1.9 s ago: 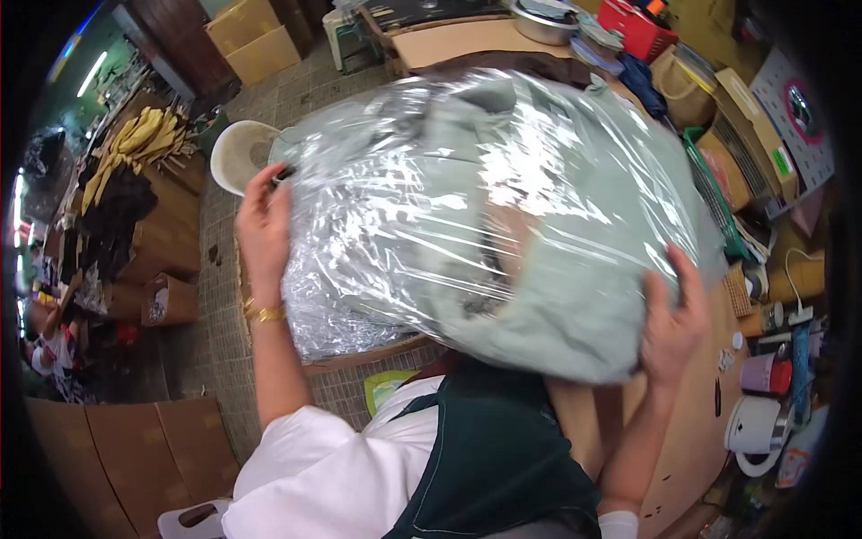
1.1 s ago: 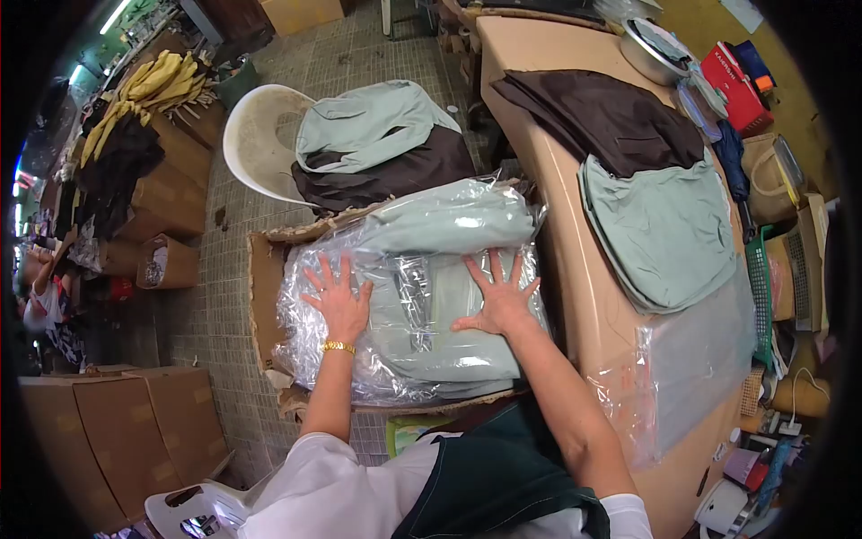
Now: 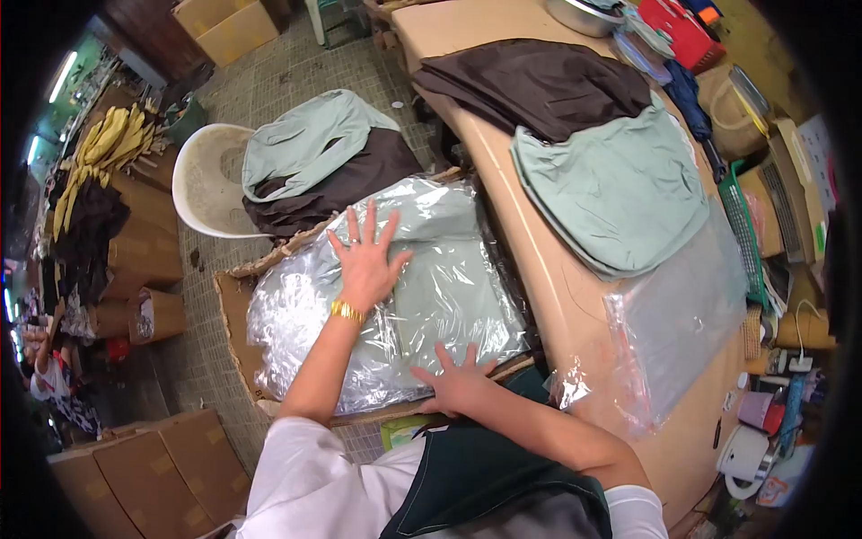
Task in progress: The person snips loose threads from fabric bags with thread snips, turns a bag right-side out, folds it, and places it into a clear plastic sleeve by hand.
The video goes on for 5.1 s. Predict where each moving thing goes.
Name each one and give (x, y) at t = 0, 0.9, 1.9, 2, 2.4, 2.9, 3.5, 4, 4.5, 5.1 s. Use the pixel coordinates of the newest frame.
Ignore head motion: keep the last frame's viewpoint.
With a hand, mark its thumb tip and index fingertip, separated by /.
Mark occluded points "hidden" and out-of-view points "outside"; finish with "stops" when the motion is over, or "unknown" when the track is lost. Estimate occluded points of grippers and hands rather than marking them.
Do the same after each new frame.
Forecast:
green bag in clear plastic sleeve: (411, 290) (499, 387) stops
green fabric bag with brown lining: (586, 148) (586, 148) (629, 28) (685, 111) (652, 386) (641, 430) (622, 420) (638, 448) (632, 461) (632, 472)
black thread snips: (717, 434) (717, 434) (720, 446) (731, 456) (674, 452) (725, 428) (685, 431) (727, 456) (700, 453) (691, 472)
left hand: (405, 255)/(392, 212) (655, 395)/(666, 359) (708, 190)/(691, 154) (770, 283)/(750, 258) (621, 458)/(639, 426) (664, 480)/(703, 459) (699, 350)/(693, 301) (726, 432)/(732, 420) (710, 434)/(722, 412) (708, 450)/(708, 442)
right hand: (423, 408)/(419, 364) (710, 413)/(724, 413) (726, 441)/(723, 439) (736, 446)/(734, 440) (677, 453)/(691, 444) (723, 430)/(725, 422) (681, 439)/(695, 428) (728, 450)/(736, 436) (700, 447)/(693, 448) (692, 468)/(693, 471)

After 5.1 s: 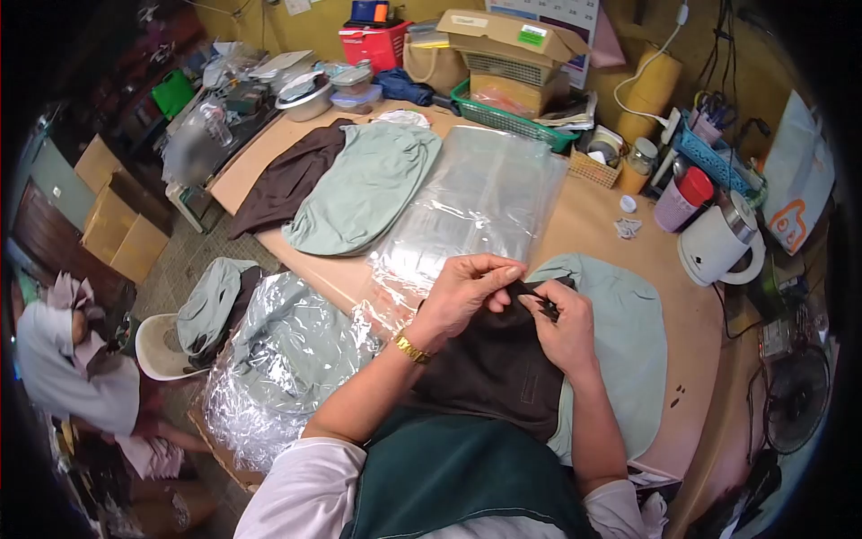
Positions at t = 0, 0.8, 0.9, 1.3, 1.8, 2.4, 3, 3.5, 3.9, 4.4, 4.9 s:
green fabric bag with brown lining: (545, 364) (542, 374) (539, 375) (530, 373) (486, 359) (434, 359) (465, 353) (482, 355) (481, 357) (535, 327) (550, 341)
black thread snips: (543, 305) (516, 274) (513, 272) (555, 254) (515, 261) (417, 280) (434, 288) (422, 287) (419, 290) (574, 256) (527, 257)
left hand: (513, 270)/(521, 266) (486, 252)/(492, 272) (489, 253)/(493, 273) (494, 257)/(500, 271) (445, 278)/(444, 275) (356, 304)/(348, 297) (374, 297)/(383, 311) (384, 282)/(397, 290) (394, 288)/(405, 296) (301, 257)/(293, 247) (505, 263)/(484, 241)
right hand: (525, 299)/(537, 301) (521, 289)/(526, 272) (519, 286)/(528, 279) (519, 269)/(530, 248) (484, 258)/(489, 265) (390, 282)/(406, 288) (405, 291)/(419, 290) (427, 296)/(424, 278) (435, 299)/(439, 297) (559, 257)/(577, 247) (522, 255)/(531, 249)

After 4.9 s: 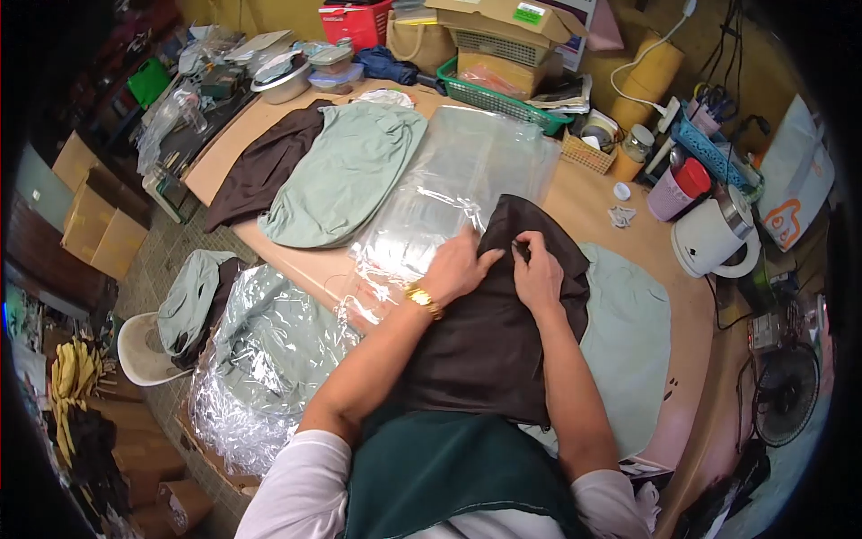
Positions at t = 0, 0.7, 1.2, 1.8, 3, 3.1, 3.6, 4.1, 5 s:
green fabric bag with brown lining: (545, 337) (558, 315) (567, 316) (586, 305) (600, 316) (597, 312) (584, 316) (576, 315) (592, 308)
black thread snips: (521, 248) hidden hidden (504, 270) (491, 319) (499, 310) (461, 330) (469, 341) (553, 342)
left hand: (498, 255)/(475, 231) (479, 202)/(472, 186) (379, 167)/(374, 193) (488, 295)/(474, 306) (446, 321)/(448, 326) (439, 316)/(448, 324) (431, 322)/(447, 320) (440, 334)/(449, 343) (431, 328)/(418, 292)
right hand: (516, 246)/(525, 239) (548, 222)/(565, 212) (562, 225)/(568, 229) (502, 274)/(505, 257) (476, 325)/(481, 302) (485, 321)/(491, 300) (480, 336)/(484, 341) (482, 349)/(495, 363) (539, 346)/(544, 330)

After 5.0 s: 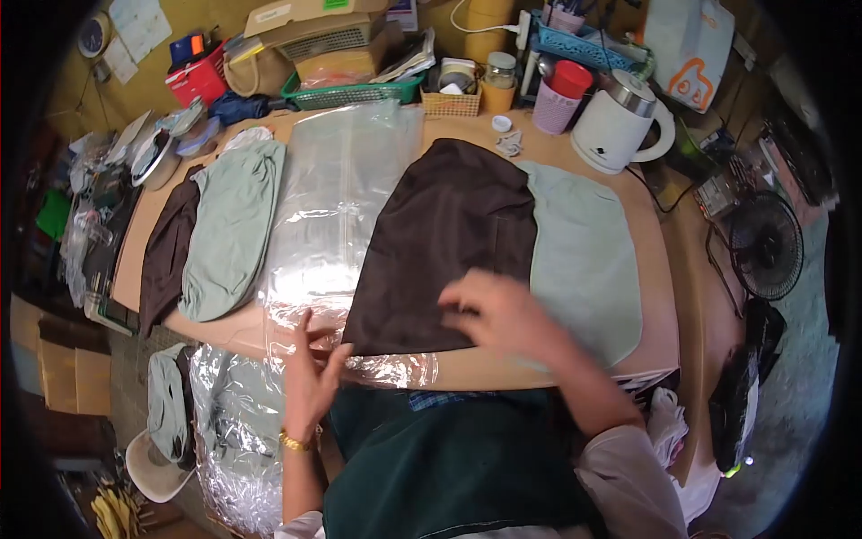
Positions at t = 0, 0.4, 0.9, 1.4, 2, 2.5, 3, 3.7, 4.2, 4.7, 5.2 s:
green fabric bag with brown lining: (498, 256) (463, 277) (294, 145) (346, 298) (341, 310) (326, 335) (323, 315) (351, 294) (375, 235) (342, 207) (353, 348)
black thread snips: (465, 310) (510, 143) (549, 176) (557, 191) stops
left hand: (343, 345)/(318, 315) (306, 355)/(353, 317) (122, 33)/outside (461, 394)/(471, 368) (344, 341)/(335, 333) (441, 373)/(441, 362) (426, 353)/(436, 334) (371, 307)/(360, 289) (427, 365)/(440, 352) (336, 245)/(292, 220) (282, 277)/(271, 279)
right hand: (450, 320)/(449, 302) (500, 149)/(507, 149) (545, 182)/(554, 172) (462, 237)/(466, 191) (477, 336)/(471, 315) (428, 359)/(415, 307) (413, 366)/(416, 302) (445, 377)/(436, 372) (404, 271)/(398, 233) (398, 202)/(425, 188) (452, 377)/(468, 355)

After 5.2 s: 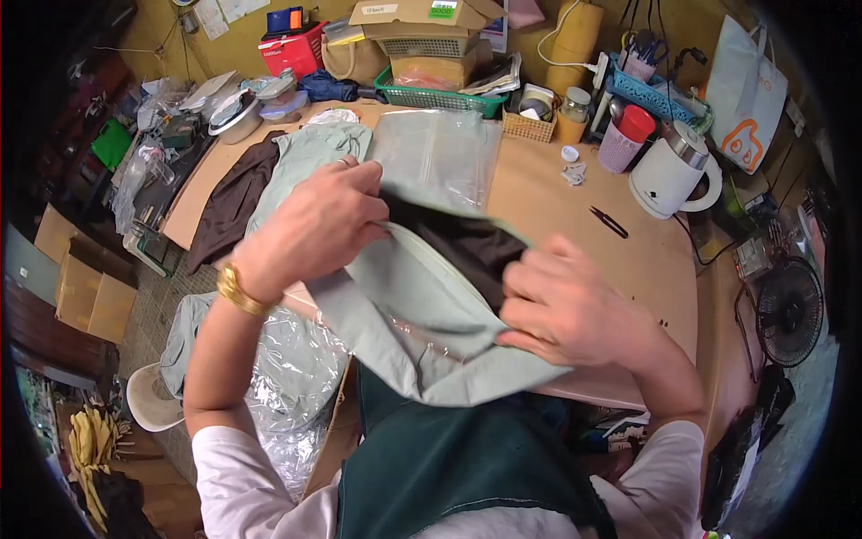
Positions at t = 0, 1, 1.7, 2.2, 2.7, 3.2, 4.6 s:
green fabric bag with brown lining: (431, 296) (473, 224) (479, 248) (471, 252) (473, 247) (499, 251) (528, 266)
left hand: (379, 227)/(369, 227) (372, 298)/(376, 215) (440, 307)/(424, 271) (461, 307)/(460, 298) (481, 265)/(479, 253) (410, 308)/(404, 297) (463, 352)/(448, 347)
right hand: (508, 337)/(526, 319) (607, 218)/(611, 192) (476, 336)/(479, 300) (454, 353)/(466, 312) (453, 358)/(463, 309) (523, 315)/(534, 300) (558, 296)/(562, 299)

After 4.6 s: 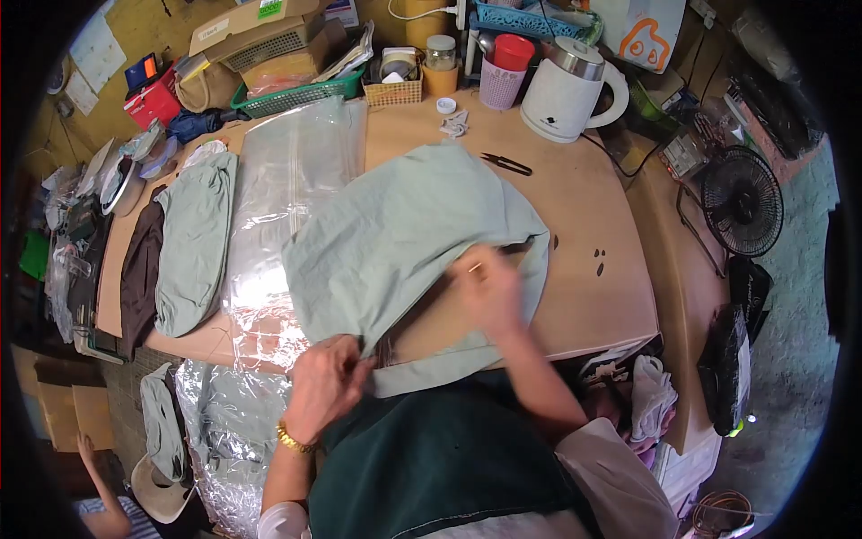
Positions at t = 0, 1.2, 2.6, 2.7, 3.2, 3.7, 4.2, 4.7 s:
green fabric bag with brown lining: (411, 249) (386, 276) (409, 253) (409, 255) (406, 266) (416, 270) (423, 274) (421, 276)
left hand: (371, 364)/(353, 364) (274, 233)/(281, 240) (420, 355)/(410, 339) (413, 342)/(404, 334) (383, 373)/(391, 354) (291, 216)/(291, 227) (297, 226)/(301, 227) (408, 327)/(401, 273)
right hand: (459, 268)/(464, 270) (480, 184)/(479, 190) (452, 347)/(460, 340) (453, 333)/(464, 333) (480, 320)/(492, 313) (517, 191)/(520, 193) (538, 206)/(531, 207) (498, 212)/(500, 210)

